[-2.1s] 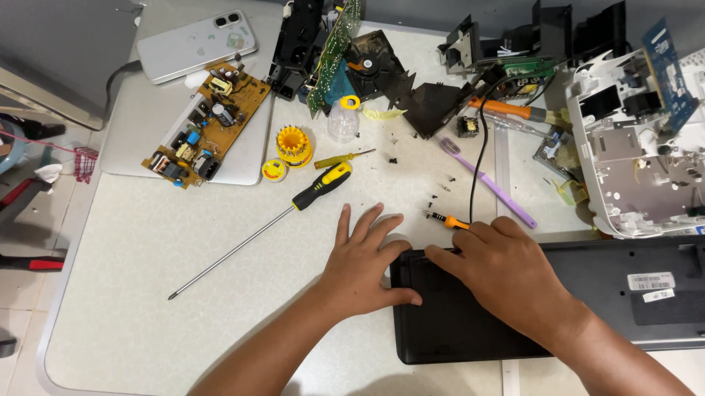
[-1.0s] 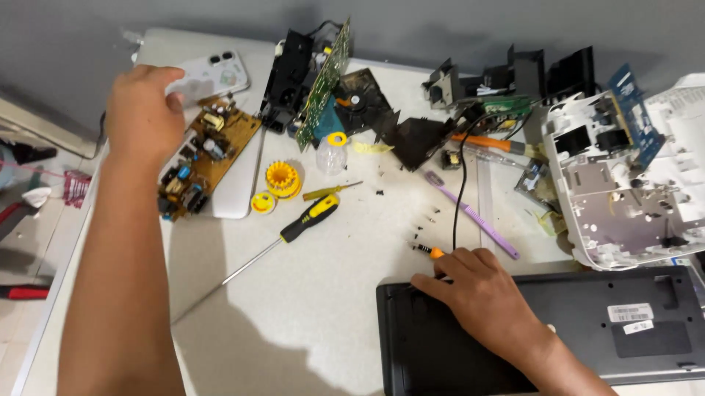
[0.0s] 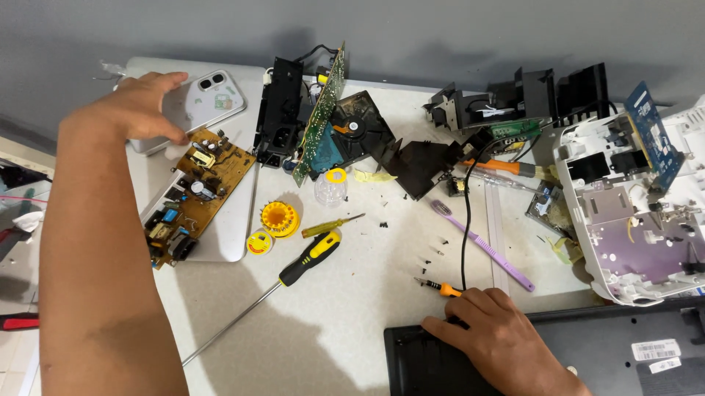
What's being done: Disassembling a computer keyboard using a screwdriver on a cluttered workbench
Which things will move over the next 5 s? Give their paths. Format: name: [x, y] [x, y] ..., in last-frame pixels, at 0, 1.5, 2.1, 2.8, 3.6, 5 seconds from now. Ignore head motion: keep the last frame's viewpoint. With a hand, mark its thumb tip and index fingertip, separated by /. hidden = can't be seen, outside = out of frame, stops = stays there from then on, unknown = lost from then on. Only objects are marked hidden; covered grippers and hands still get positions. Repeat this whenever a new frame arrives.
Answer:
black computer keyboard: [556, 354] [567, 381] [562, 381] [563, 382] [571, 384] [573, 382]
left hand: [181, 145]/[182, 74] [407, 379]/[404, 300] [423, 383]/[408, 319] stops

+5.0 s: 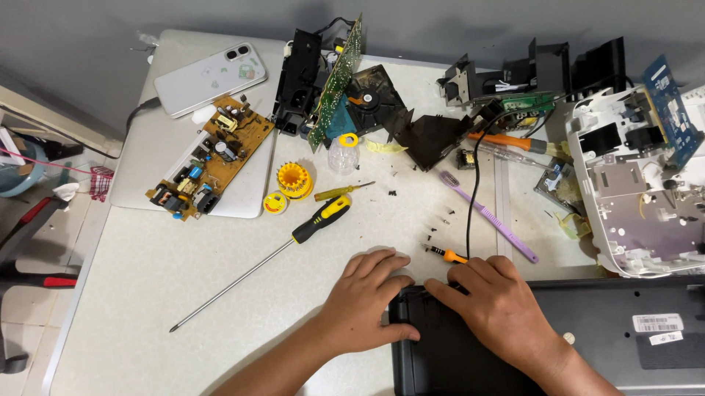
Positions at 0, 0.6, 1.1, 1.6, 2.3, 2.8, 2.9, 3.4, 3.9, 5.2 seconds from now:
right hand: [452, 287]/[432, 285] [448, 292]/[433, 286] [448, 287]/[434, 288] [442, 293]/[433, 291] [432, 307]/[429, 296] [446, 295]/[439, 293] [444, 291]/[437, 292] [432, 289]/[427, 284] [432, 287]/[428, 285] [438, 295]/[429, 285]

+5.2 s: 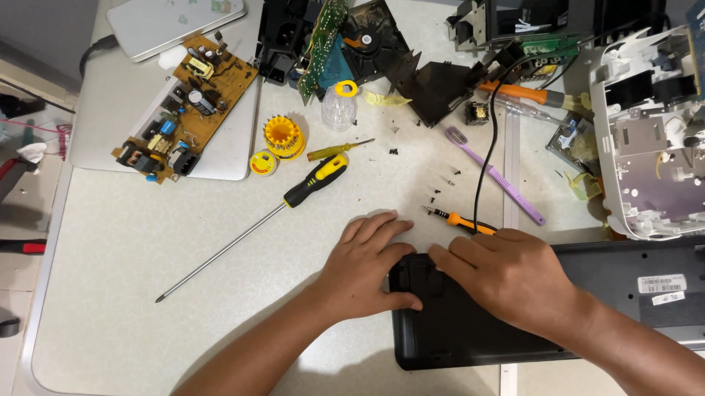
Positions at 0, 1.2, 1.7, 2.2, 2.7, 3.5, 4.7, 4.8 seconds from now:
black computer keyboard: [564, 305] [566, 303] [570, 311] [570, 311] [570, 311] [570, 311] [581, 317] [576, 320]
small orange and black screwdriver: [462, 221] [462, 221] [462, 221] [468, 226] [513, 218] [485, 266] [446, 278] [440, 284]
black curved tweezers: hidden hidden [400, 267] [355, 211] [343, 222] [322, 239] stops
left hand: [421, 308]/[412, 252] [406, 300]/[410, 250] [380, 244]/[392, 252] [349, 217]/[347, 212] [372, 228]/[361, 212] [442, 262]/[446, 229] [414, 304]/[410, 261] [412, 306]/[410, 264]
right hand: [445, 262]/[435, 252] [475, 246]/[457, 243] [415, 305]/[420, 273] [486, 239]/[483, 224] [530, 231]/[521, 211] [502, 279]/[495, 262] [449, 279]/[442, 248] [448, 290]/[437, 255]

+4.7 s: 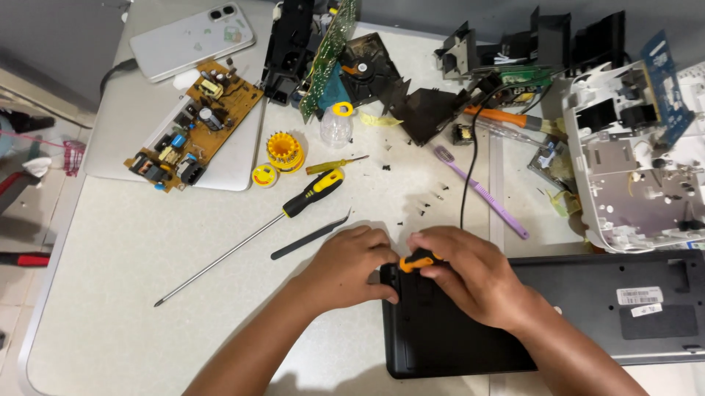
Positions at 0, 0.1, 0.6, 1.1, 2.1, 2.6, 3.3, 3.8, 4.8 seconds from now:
black computer keyboard: [553, 315] [549, 317] [544, 310] [543, 310] [551, 315] [551, 315] [551, 315] [551, 315] [565, 323]
small orange and black screwdriver: [419, 262] [412, 267] [405, 264] [398, 271] [407, 271] [408, 267] [409, 268] [427, 267] [471, 301]
left hand: [398, 302]/[395, 262] [396, 305]/[395, 265] [397, 302]/[391, 263] [396, 298]/[392, 265] [397, 279]/[404, 272] [402, 278]/[400, 274] [402, 277]/[401, 275] [398, 289]/[408, 268] [408, 326]/[420, 261]
right hand: [426, 270]/[417, 239] [424, 279]/[414, 247] [411, 283]/[404, 253] [405, 301]/[392, 265] [428, 274]/[414, 269] [421, 274]/[413, 262] [426, 274]/[417, 262] [453, 272]/[445, 264] [496, 315]/[497, 292]

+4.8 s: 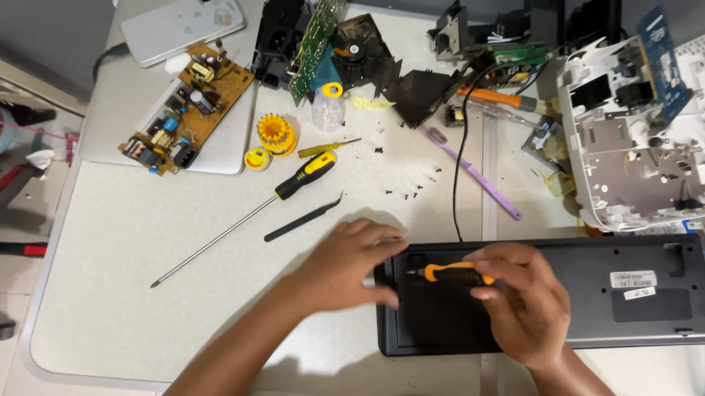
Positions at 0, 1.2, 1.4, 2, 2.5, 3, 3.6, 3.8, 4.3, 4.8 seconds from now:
small orange and black screwdriver: [452, 273] [409, 293] [406, 295] [411, 297] [414, 298] [414, 298] [407, 299] [410, 296] [415, 289] [417, 304]
left hand: [397, 305]/[410, 241] [400, 336]/[407, 245] [395, 330]/[408, 243] [395, 311]/[418, 250] [393, 316]/[420, 252] [392, 317]/[418, 282] [392, 294]/[393, 290] [410, 303]/[423, 289] [407, 308]/[407, 294] [396, 297]/[417, 289]
right hand: [480, 289]/[481, 267] [416, 305]/[409, 287] [425, 316]/[405, 304] [416, 318]/[396, 320] [418, 309]/[398, 289] [420, 306]/[404, 287] [421, 304]/[399, 290] [422, 333]/[413, 312] [431, 304]/[417, 303] [449, 306]/[423, 300]

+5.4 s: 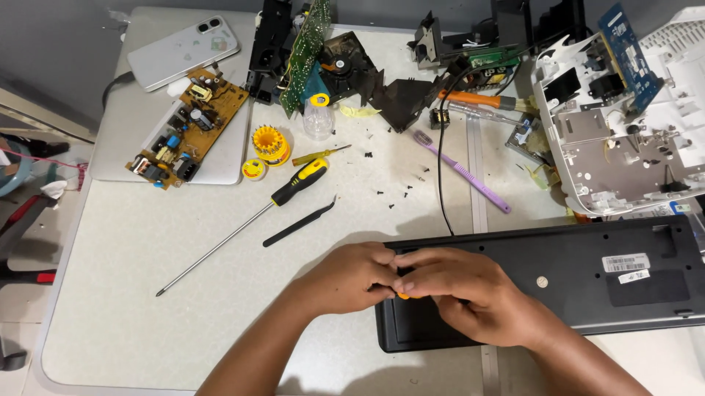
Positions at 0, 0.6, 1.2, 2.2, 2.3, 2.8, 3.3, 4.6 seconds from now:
black computer keyboard: [541, 283] [541, 283] [541, 283] [536, 276] [538, 263] [533, 261] [533, 261] [555, 277]
small orange and black screwdriver: [405, 291] [404, 289] [424, 276] [464, 270] [462, 278] [452, 281] [486, 286] [419, 348]
left hand: [392, 291]/[401, 290] [394, 286]/[394, 289] [399, 300]/[403, 286] [395, 349]/[418, 246] [393, 324]/[409, 227] [362, 300]/[388, 215] [373, 284]/[370, 199] [399, 293]/[395, 225]
right hand: [445, 281]/[408, 290] [408, 303]/[399, 280] [436, 290]/[433, 264] [478, 288]/[479, 259] [476, 295]/[474, 268] [476, 289]/[472, 269] [507, 289]/[512, 265] [552, 267]/[593, 219]

